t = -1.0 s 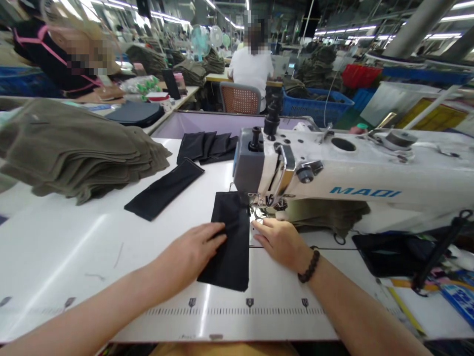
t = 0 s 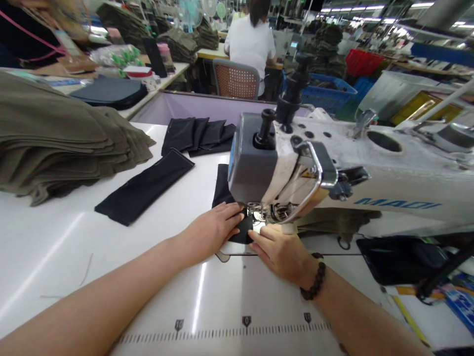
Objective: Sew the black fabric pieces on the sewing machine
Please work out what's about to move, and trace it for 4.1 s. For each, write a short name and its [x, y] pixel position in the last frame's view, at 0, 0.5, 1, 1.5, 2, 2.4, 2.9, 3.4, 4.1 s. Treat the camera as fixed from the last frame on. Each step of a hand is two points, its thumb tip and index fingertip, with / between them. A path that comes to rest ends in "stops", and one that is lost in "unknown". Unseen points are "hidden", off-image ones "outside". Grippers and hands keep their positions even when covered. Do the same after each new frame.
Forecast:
folded black fabric piece: [232, 205] [232, 204] [230, 197] [228, 188] [227, 185] [199, 239] [200, 238] [202, 217] [201, 205]
right hand: [251, 244]/[250, 239] [250, 243]/[249, 238] [251, 244]/[250, 240] [252, 236]/[248, 226] [252, 235]/[248, 226] [253, 246]/[252, 244] [248, 263]/[254, 260] [251, 243]/[248, 234] [253, 238]/[248, 228]

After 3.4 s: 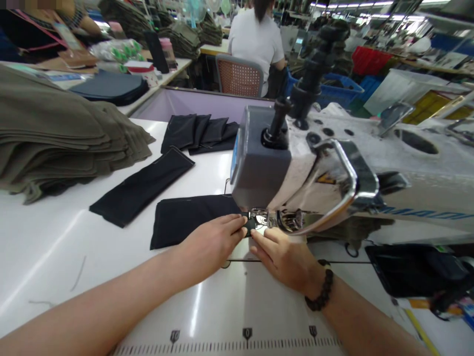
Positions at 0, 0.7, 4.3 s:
folded black fabric piece: [201, 220] [200, 206] [214, 166]
left hand: [239, 244]/[247, 238] [237, 225]/[242, 223] outside
right hand: [253, 248]/[250, 238] [255, 243]/[250, 231] outside

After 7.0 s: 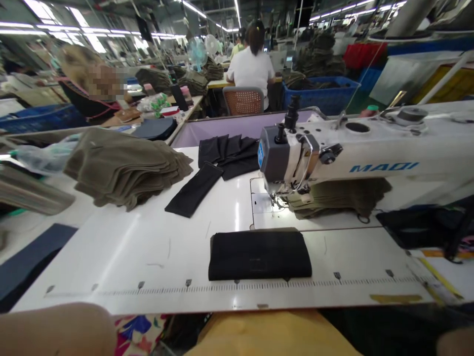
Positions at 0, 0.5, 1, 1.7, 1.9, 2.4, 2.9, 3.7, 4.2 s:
black fabric piece with olive lining: [259, 255] [259, 255] [259, 255] [262, 263] [260, 266] [258, 269] [257, 270] [257, 270] [262, 270]

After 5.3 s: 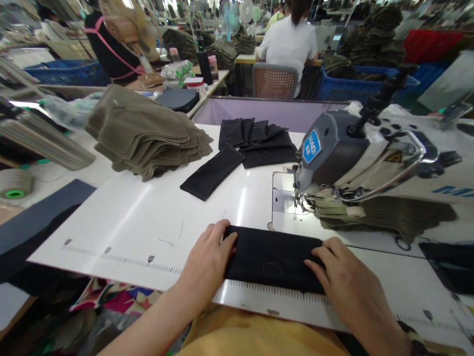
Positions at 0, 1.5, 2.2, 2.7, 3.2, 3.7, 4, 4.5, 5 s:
black fabric piece with olive lining: [273, 260] [279, 233] [285, 199] [284, 195] [285, 193] [285, 191] [283, 187] [278, 179] [270, 175]
left hand: [232, 244]/[240, 236] [270, 240]/[269, 219] [290, 211]/[287, 202] [290, 206]/[287, 200] [289, 205]/[286, 200] [296, 221]/[297, 218] [296, 211]/[296, 212] [291, 207]/[292, 207] [295, 216]/[293, 209]
right hand: [313, 255]/[310, 253] [288, 255]/[287, 235] [306, 227]/[301, 221] [304, 224]/[300, 217] [304, 223]/[301, 215] [304, 227]/[302, 224] [304, 221]/[300, 214] stops

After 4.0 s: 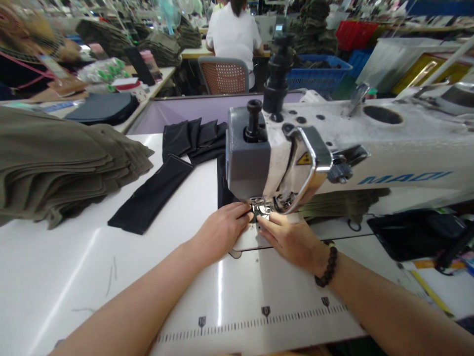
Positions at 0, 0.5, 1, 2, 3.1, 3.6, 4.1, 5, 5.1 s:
black fabric piece with olive lining: [236, 196] [229, 188] [218, 186] [211, 238] [207, 202] [201, 234] [164, 265] [238, 209] [237, 207]
left hand: [251, 223]/[253, 221] [247, 217]/[249, 215] [251, 227]/[250, 218] [252, 250]/[256, 244] [243, 217]/[251, 215] [218, 252]/[231, 234] [140, 262]/[140, 207] [251, 231]/[251, 216] [251, 228]/[252, 215]
right hand: [262, 230]/[258, 222] [262, 229]/[258, 221] [263, 230]/[259, 222] [260, 253]/[265, 249] [259, 234]/[257, 219] [268, 229]/[263, 228] [268, 232]/[264, 233] [260, 240]/[260, 235] [260, 238]/[259, 233]

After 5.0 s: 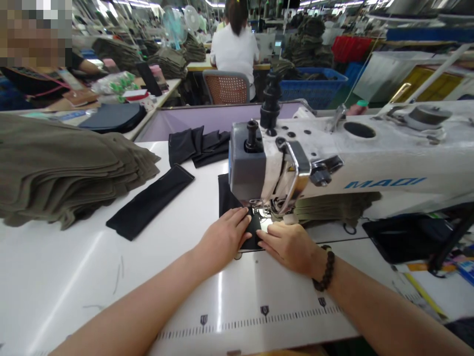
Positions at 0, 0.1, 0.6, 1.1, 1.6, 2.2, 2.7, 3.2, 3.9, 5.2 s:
left hand: [251, 233]/[251, 219] [251, 230]/[252, 218] [250, 225]/[250, 220] [249, 226]/[251, 218] [254, 241]/[256, 236] [256, 242]/[252, 241] [257, 242]/[252, 241] [253, 233]/[252, 240] [255, 234]/[255, 238] [253, 245]/[255, 243]
right hand: [260, 241]/[260, 237] [259, 240]/[259, 235] [260, 238]/[258, 232] [260, 238]/[258, 231] [262, 255]/[263, 251] [263, 252]/[264, 248] [263, 253]/[269, 250] [263, 254]/[268, 250] [257, 267]/[257, 247] [260, 259]/[260, 245]

